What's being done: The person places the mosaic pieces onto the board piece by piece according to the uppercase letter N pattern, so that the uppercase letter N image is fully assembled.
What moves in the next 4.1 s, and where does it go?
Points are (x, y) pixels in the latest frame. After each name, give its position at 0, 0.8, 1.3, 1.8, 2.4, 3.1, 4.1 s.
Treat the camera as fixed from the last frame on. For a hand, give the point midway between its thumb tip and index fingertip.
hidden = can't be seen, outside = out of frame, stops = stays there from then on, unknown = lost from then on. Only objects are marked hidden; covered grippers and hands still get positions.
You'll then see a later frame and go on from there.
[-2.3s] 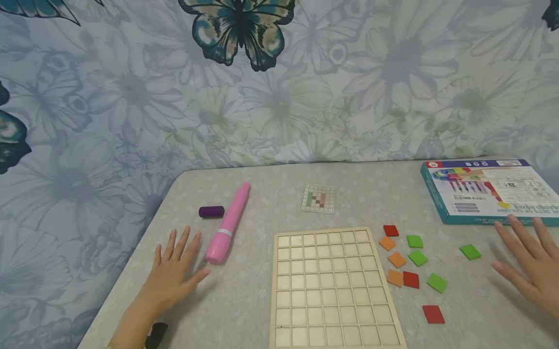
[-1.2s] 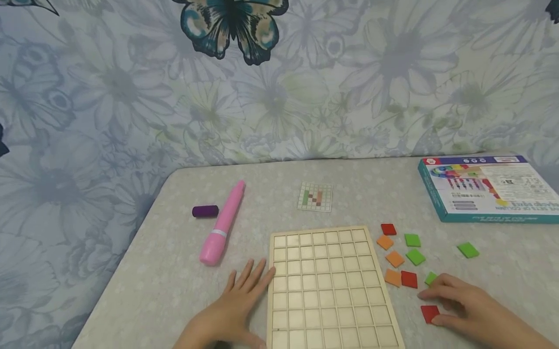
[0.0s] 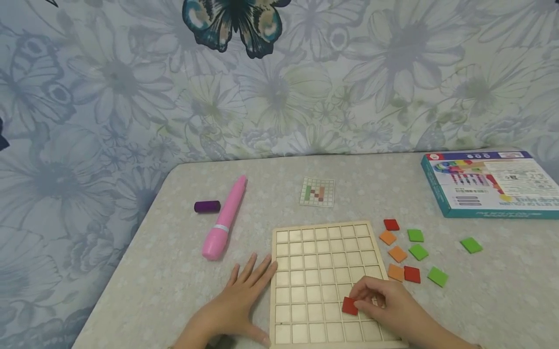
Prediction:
red square tile: (412, 274) (412, 274) (412, 274) (412, 276) (414, 279) (331, 287) (330, 293)
right hand: (344, 301) (343, 306) (398, 270) (404, 276) (407, 277) (328, 283) (331, 285)

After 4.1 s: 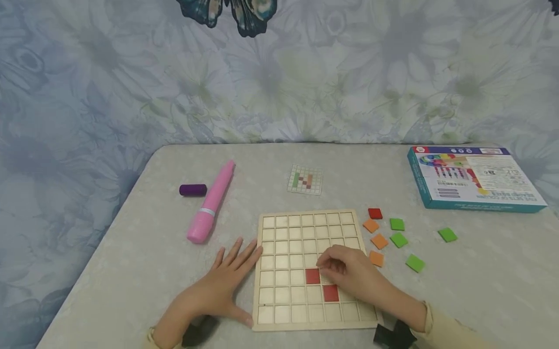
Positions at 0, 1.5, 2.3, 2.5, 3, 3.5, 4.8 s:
red square tile: (375, 213) (376, 218) (312, 246) (305, 251) (297, 258) stops
right hand: (314, 269) (367, 218) (310, 242) (301, 248) (292, 254) (293, 259) (368, 259)

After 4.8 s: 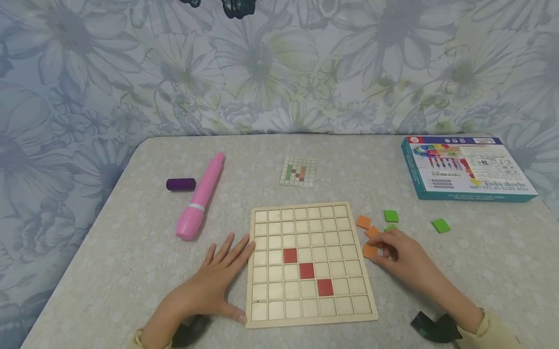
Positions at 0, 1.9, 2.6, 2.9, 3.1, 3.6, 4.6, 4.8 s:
orange square tile: (369, 251) (323, 270) stops
orange square tile: (372, 232) (372, 232) (372, 232) (372, 234) (373, 233) (363, 235) (320, 255) (320, 254)
right hand: (362, 252) (317, 268) (366, 228) (366, 230) (364, 233) (355, 230) (312, 250) (313, 248)

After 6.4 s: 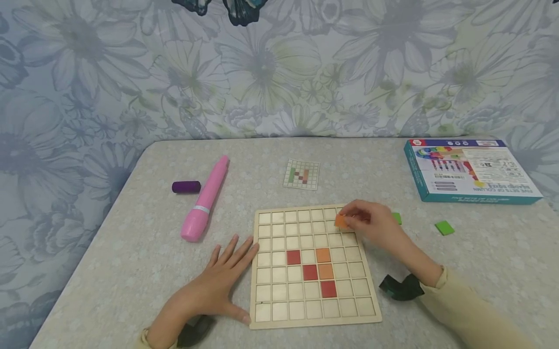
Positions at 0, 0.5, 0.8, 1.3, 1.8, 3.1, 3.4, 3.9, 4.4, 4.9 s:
orange square tile: (341, 221) (321, 240) stops
green square tile: (412, 257) (412, 257) (412, 257) (412, 257) (412, 257) (300, 270) (279, 287) (279, 293) stops
right hand: (335, 218) (315, 238) (315, 239) (335, 229) (404, 250) (297, 265) (275, 284) (275, 291) (299, 264) (388, 228)

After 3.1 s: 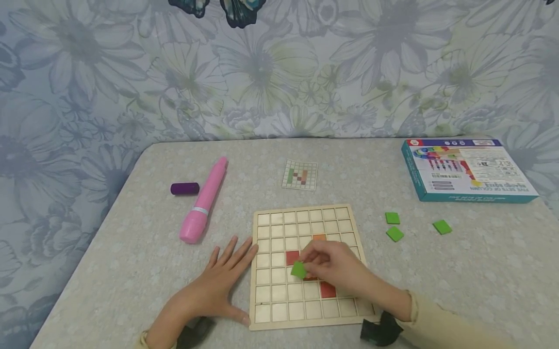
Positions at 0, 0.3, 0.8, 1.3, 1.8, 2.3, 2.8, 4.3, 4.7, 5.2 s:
green square tile: (299, 270) (279, 288) (279, 294) stops
green square tile: (395, 234) (395, 234) (395, 234) (395, 234) (392, 234) (392, 233) (390, 241) (278, 275) stops
right hand: (296, 265) (274, 285) (275, 292) (298, 265) (386, 228) (386, 232) (384, 235) (273, 267) (333, 220) (383, 213)

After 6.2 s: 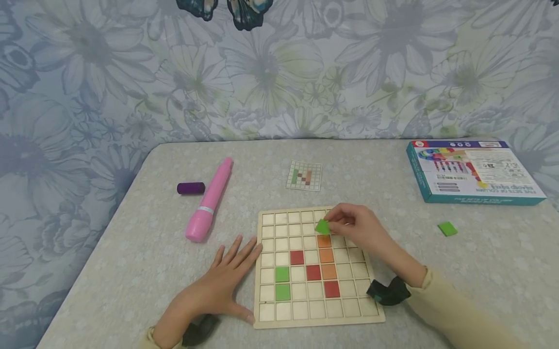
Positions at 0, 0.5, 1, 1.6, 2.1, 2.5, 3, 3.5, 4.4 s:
green square tile: (323, 227) (282, 253) (281, 259) stops
green square tile: (447, 229) (447, 229) (447, 229) (447, 229) (447, 229) (448, 228) (362, 223) (306, 221) (281, 245)
right hand: (320, 224) (276, 248) (276, 252) (353, 209) (449, 222) (435, 227) (356, 220) (298, 217) (275, 239)

